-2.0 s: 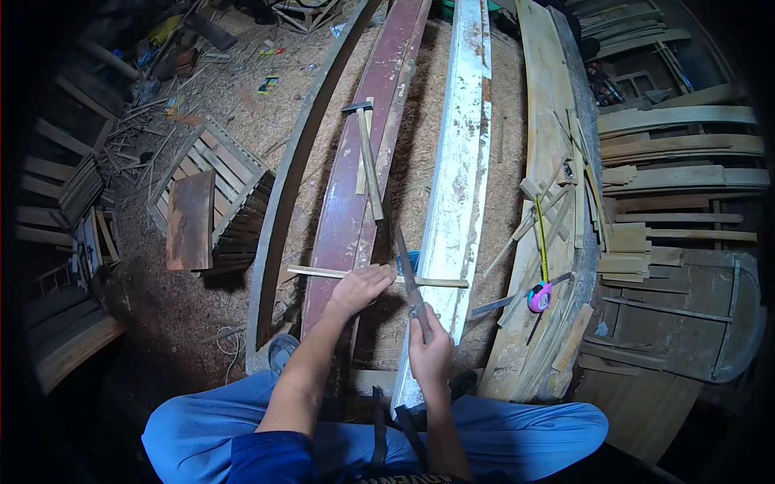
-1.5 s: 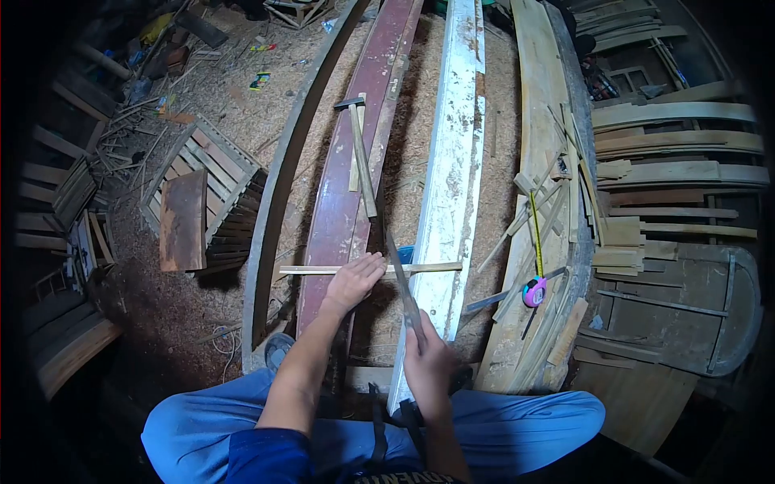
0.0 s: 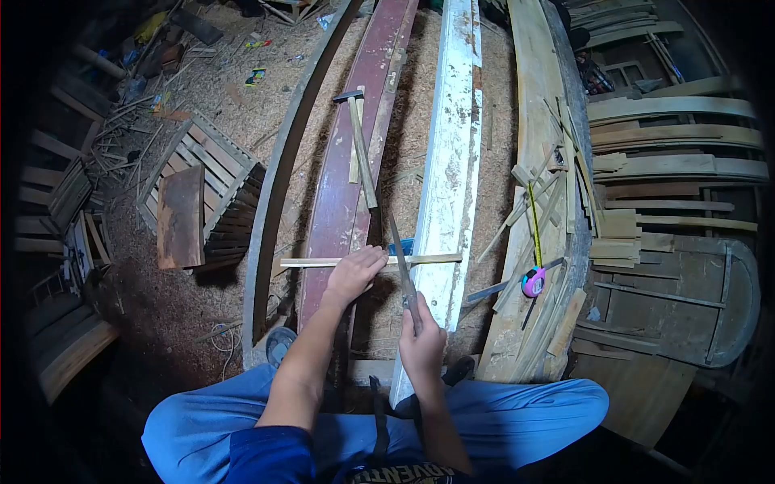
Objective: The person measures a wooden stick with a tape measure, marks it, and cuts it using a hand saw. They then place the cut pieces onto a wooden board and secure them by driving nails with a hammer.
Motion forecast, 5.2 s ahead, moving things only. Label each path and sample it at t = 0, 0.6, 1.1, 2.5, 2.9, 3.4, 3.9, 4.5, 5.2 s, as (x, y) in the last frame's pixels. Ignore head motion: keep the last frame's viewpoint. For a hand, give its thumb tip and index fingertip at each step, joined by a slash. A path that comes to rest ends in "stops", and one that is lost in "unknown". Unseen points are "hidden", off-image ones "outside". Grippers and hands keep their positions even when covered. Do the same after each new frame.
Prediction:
narrow hand saw: (404, 273) (404, 267) (408, 282) (405, 261) (404, 254) (410, 287) (404, 269) (397, 246) (414, 292)
right hand: (409, 313)/(422, 294) (406, 302)/(416, 282) (411, 321)/(422, 299) (407, 293)/(417, 274) (405, 284)/(416, 268) (415, 319)/(426, 300) (407, 310)/(419, 292) (399, 270)/(403, 263) (434, 331)/(435, 316)

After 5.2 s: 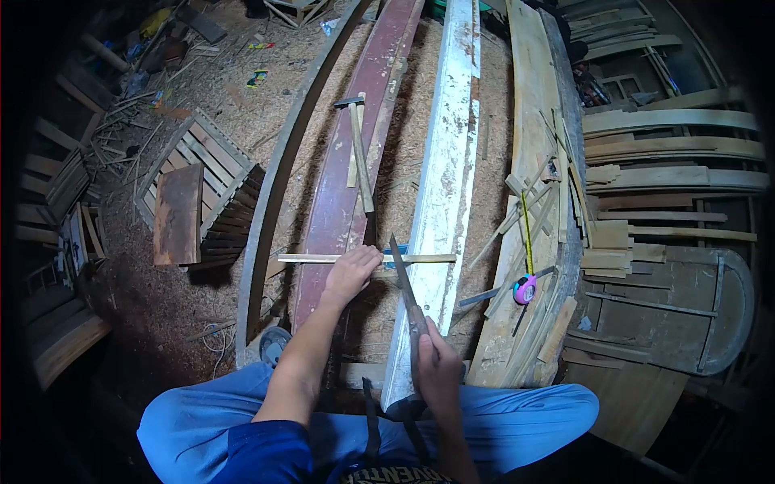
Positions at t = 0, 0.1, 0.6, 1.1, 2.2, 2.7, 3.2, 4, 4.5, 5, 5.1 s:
narrow hand saw: (408, 294) (407, 290) (399, 268) (392, 239) (396, 249) (400, 262) (405, 284) (406, 282) (405, 262) (410, 271) (409, 267)
right hand: (427, 332)/(429, 318) (425, 316)/(430, 302) (409, 308)/(413, 294) (393, 261)/(399, 254) (401, 281)/(410, 269) (407, 289)/(414, 275) (413, 321)/(418, 304) (416, 318)/(424, 301) (418, 294)/(427, 279) (416, 299)/(423, 287) (413, 295)/(420, 284)

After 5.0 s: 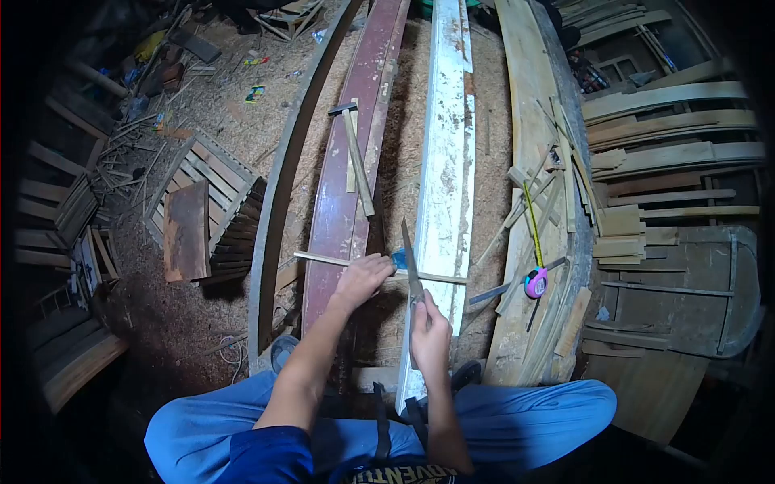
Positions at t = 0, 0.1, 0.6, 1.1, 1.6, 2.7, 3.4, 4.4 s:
narrow hand saw: (413, 271) (412, 268) (396, 260) (401, 270) (402, 279) (397, 258) (396, 254) (400, 282)
right hand: (420, 300)/(428, 286) (417, 295)/(424, 283) (405, 301)/(412, 286) (414, 303)/(421, 286) (417, 312)/(417, 302) (404, 279)/(411, 270) (404, 287)/(411, 276) (415, 325)/(418, 311)

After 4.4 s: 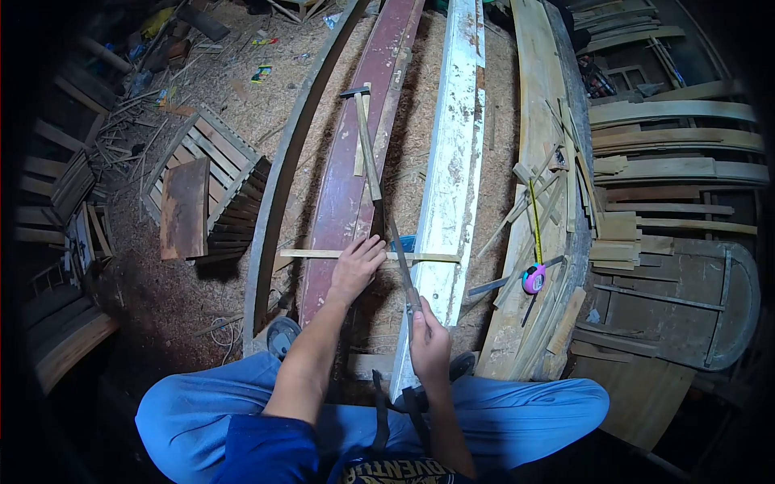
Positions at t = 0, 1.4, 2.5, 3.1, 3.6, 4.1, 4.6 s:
narrow hand saw: (404, 269) (407, 273) (407, 271) (405, 264) (404, 256) (405, 264) (401, 248)
right hand: (419, 312)/(421, 299) (422, 313)/(427, 297) (421, 311)/(425, 294) (419, 308)/(421, 294) (420, 300)/(423, 288) (418, 303)/(421, 285) (413, 288)/(419, 274)

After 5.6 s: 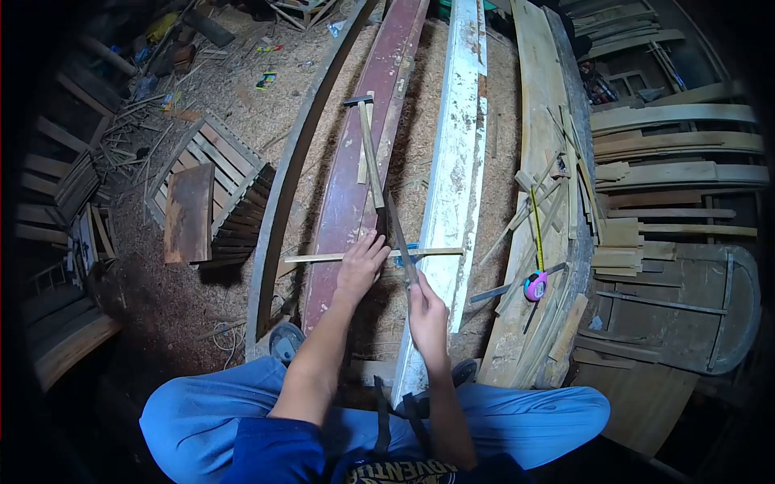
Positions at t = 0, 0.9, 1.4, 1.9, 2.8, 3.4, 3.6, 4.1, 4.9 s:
narrow hand saw: (403, 248) (410, 265) (405, 254) (406, 258) (408, 259) (412, 271) (404, 244) (411, 269) (403, 241)
right hand: (415, 286)/(420, 272) (424, 309)/(429, 292) (421, 298)/(425, 287) (420, 298)/(422, 284) (421, 299)/(425, 285) (422, 301)/(426, 285) (416, 272)/(419, 262) (427, 305)/(426, 289) (419, 274)/(421, 261)

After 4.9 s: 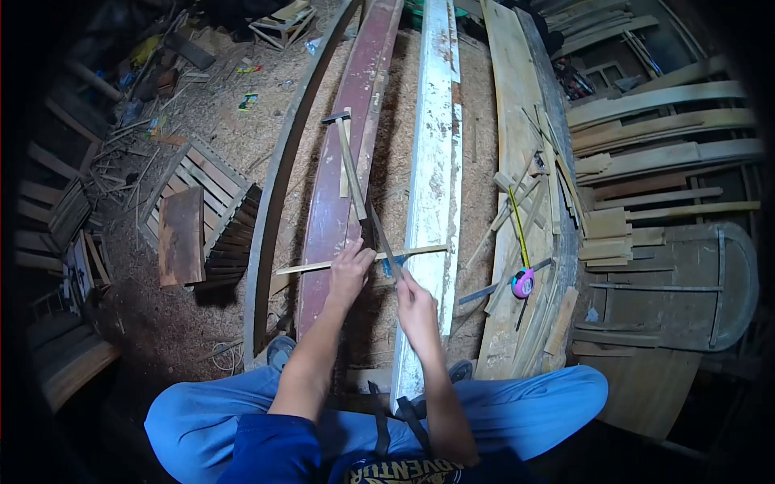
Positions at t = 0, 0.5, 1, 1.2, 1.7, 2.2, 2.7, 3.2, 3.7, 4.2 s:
narrow hand saw: (386, 249) (399, 275) (391, 260) (393, 261) (398, 271) (393, 277) (389, 257) stops
left hand: (362, 258)/(370, 246) (363, 263)/(372, 249) (363, 260)/(372, 248) (363, 260)/(372, 248) (367, 265)/(377, 251) (366, 257)/(362, 242) (352, 229)/(343, 204) stops
right hand: (403, 279)/(405, 267) (417, 307)/(417, 298) (409, 292)/(411, 281) (409, 301)/(412, 288) (416, 309)/(417, 295) (410, 321)/(412, 307) (397, 303)/(401, 291) (395, 304)/(399, 289) (396, 302)/(405, 287) (397, 298)/(402, 283)

